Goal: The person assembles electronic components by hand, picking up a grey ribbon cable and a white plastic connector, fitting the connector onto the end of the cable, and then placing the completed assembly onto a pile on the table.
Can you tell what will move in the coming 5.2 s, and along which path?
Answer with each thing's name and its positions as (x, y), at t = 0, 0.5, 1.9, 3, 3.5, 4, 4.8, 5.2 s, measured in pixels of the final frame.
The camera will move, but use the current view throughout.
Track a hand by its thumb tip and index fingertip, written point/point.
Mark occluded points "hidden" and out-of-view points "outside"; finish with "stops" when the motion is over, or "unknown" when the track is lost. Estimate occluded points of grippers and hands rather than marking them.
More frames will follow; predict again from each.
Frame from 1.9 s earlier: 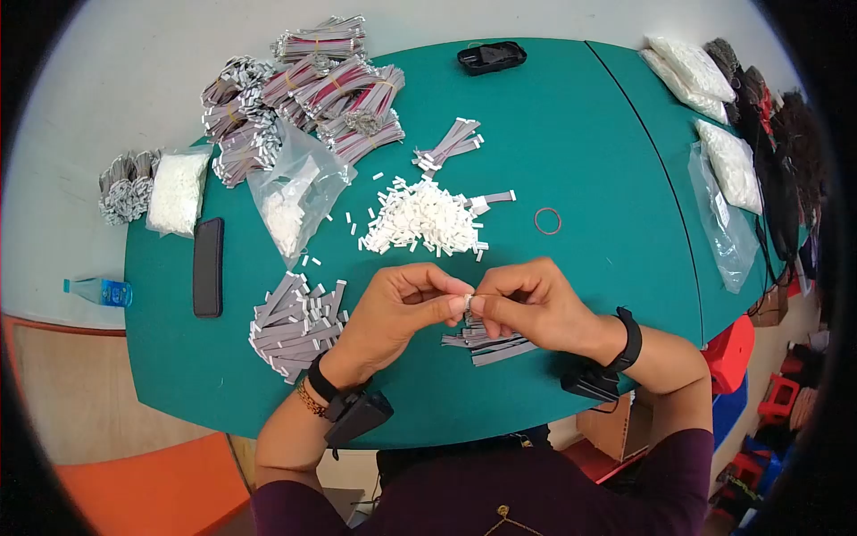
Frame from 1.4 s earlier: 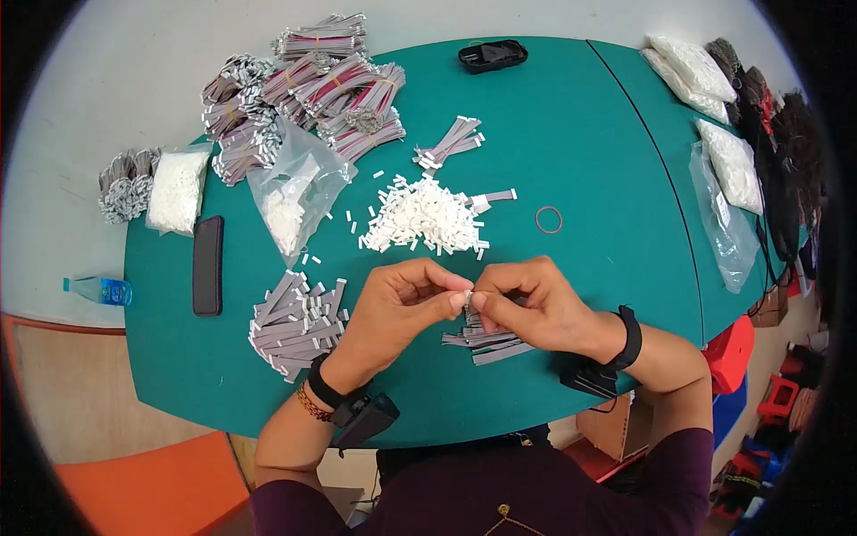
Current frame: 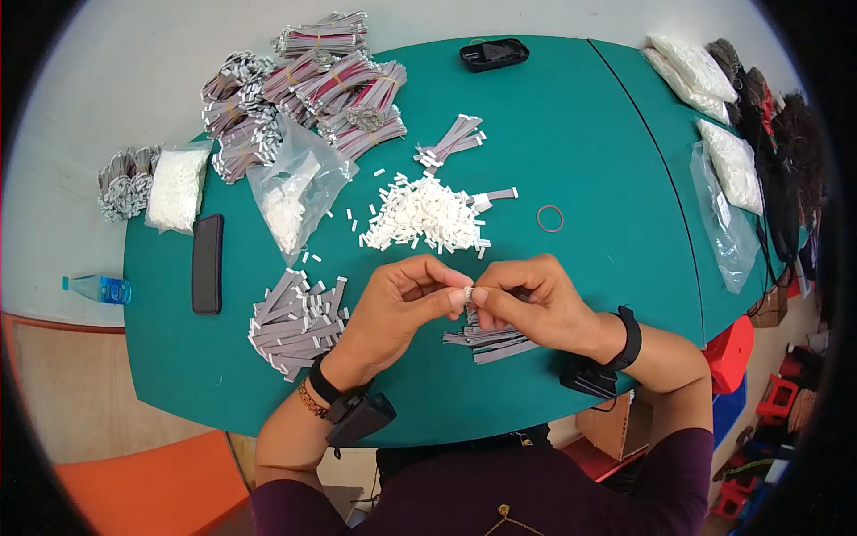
grey ribbon cable: (514, 291) (515, 293) (512, 295) (478, 294) (480, 297) (479, 298) (492, 305) (478, 293)
right hand: (479, 296)/(484, 317) (478, 299)/(483, 317) (477, 299)/(485, 307) (476, 292)/(482, 301) (476, 292)/(484, 303) (479, 296)/(487, 305) (479, 283)/(479, 296) (474, 296)/(476, 306)

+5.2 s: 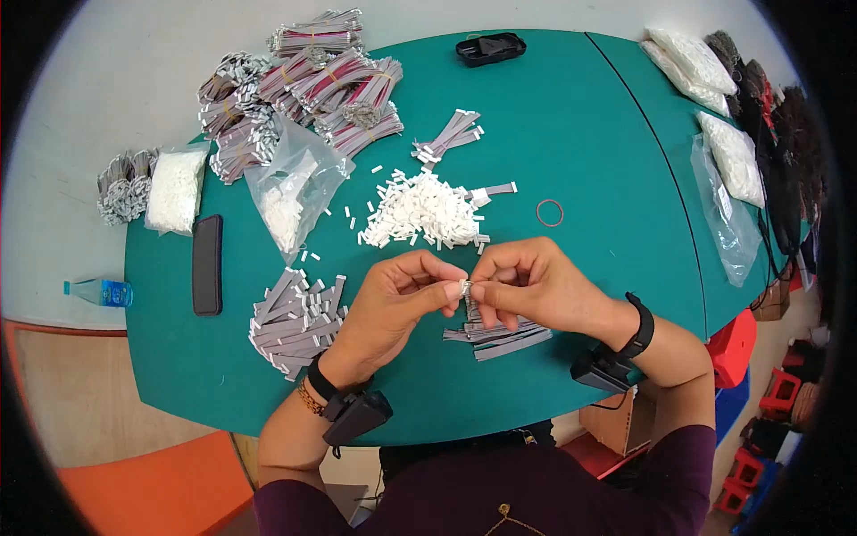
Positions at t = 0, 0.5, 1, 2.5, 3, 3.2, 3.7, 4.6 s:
right hand: (475, 292)/(478, 303) (474, 290)/(480, 298) (474, 290)/(480, 298) (475, 285)/(473, 292) (476, 274)/(472, 274) (468, 283)/(467, 282) (477, 280)/(478, 288) (476, 285)/(479, 297)

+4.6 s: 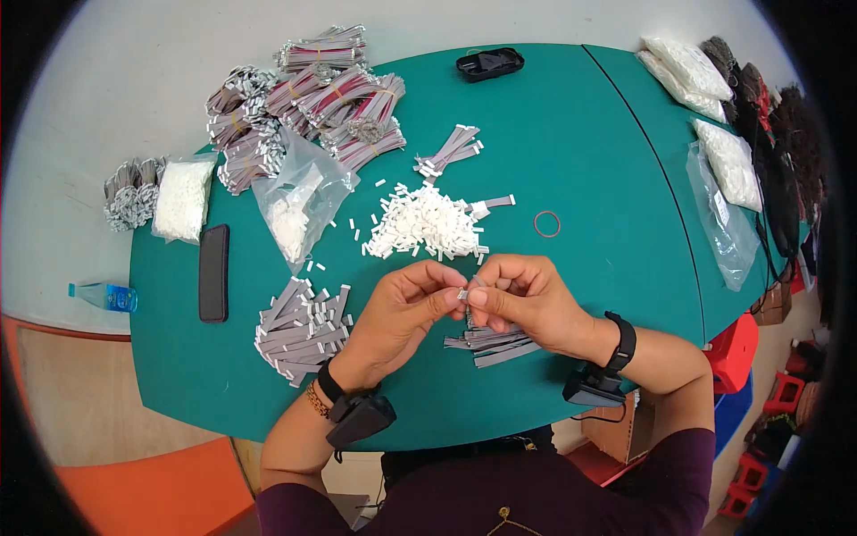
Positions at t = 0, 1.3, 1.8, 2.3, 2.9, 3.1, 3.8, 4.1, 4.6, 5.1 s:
left hand: (456, 292)/(462, 282) (450, 291)/(461, 280) (451, 291)/(462, 282) (457, 293)/(463, 286) (460, 293)/(462, 285) (460, 292)/(464, 282) (465, 301)/(452, 311) (465, 302)/(451, 314) (464, 298)/(450, 313) (458, 297)/(450, 306)

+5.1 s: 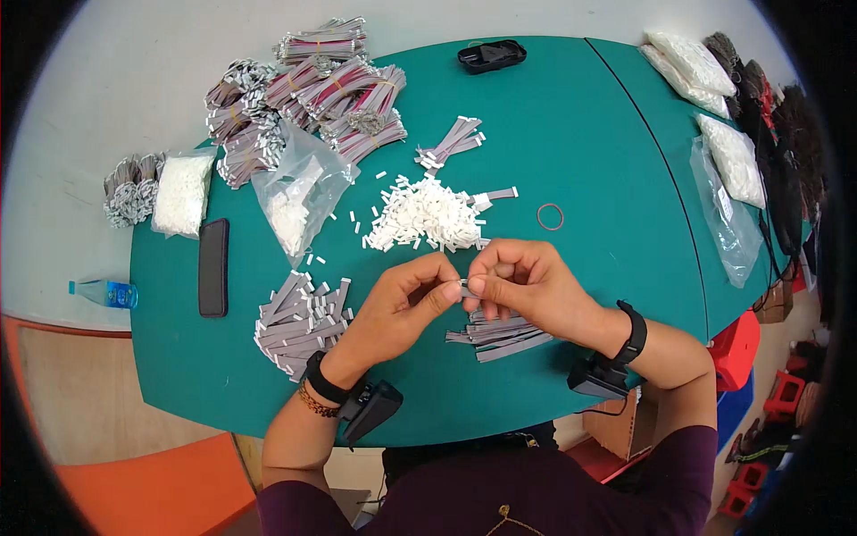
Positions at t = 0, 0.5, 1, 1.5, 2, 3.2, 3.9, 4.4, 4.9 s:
left hand: (461, 291)/(452, 299) (466, 288)/(463, 278) stops

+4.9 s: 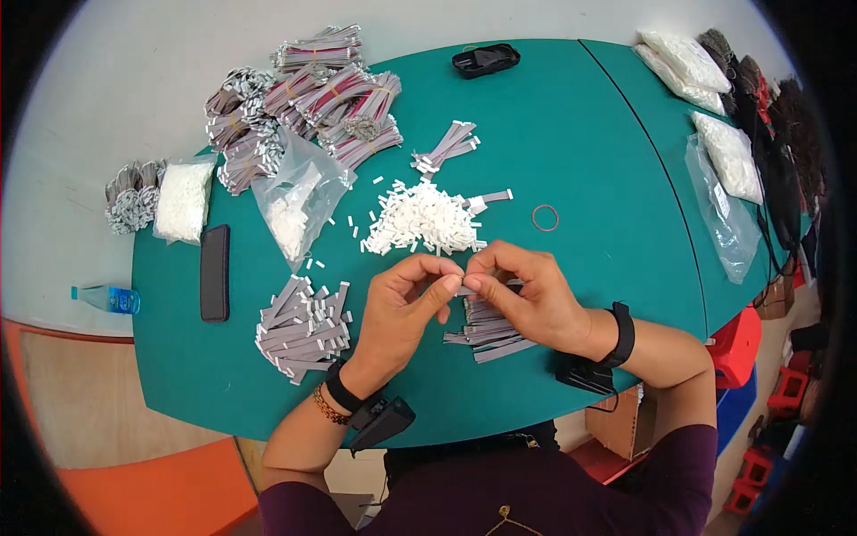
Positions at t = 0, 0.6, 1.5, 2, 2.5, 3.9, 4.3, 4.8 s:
grey ribbon cable: (474, 291) (478, 285) (472, 302) (482, 314) (481, 316) (476, 306) stops
white plastic connector: hidden (461, 279) (456, 295) (455, 298) hidden (457, 291) (456, 291) hidden
left hand: (456, 279)/(459, 274) (456, 279)/(461, 274) (450, 287)/(454, 299) (451, 290)/(450, 303) unknown
right hand: (472, 283)/(475, 279) (474, 281)/(475, 282) (469, 298)/(471, 298) (470, 301)/(475, 302) (470, 304)/(474, 305) (471, 294)/(473, 297) stops

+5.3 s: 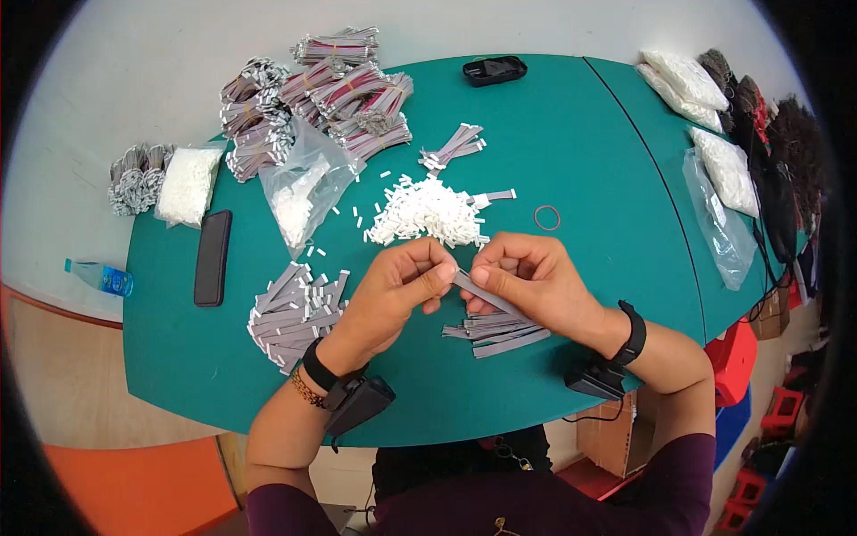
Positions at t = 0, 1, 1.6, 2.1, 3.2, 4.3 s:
grey ribbon cable: (487, 295) (485, 302) (485, 303) (475, 296) (462, 274) (484, 278)
white plastic connector: hidden (461, 279) (462, 279) hidden hidden (467, 236)
left hand: (452, 265)/(451, 277) (460, 271)/(458, 286) (459, 271)/(461, 287) (469, 282)/(457, 291) (446, 256)/(442, 259) (461, 262)/(463, 249)

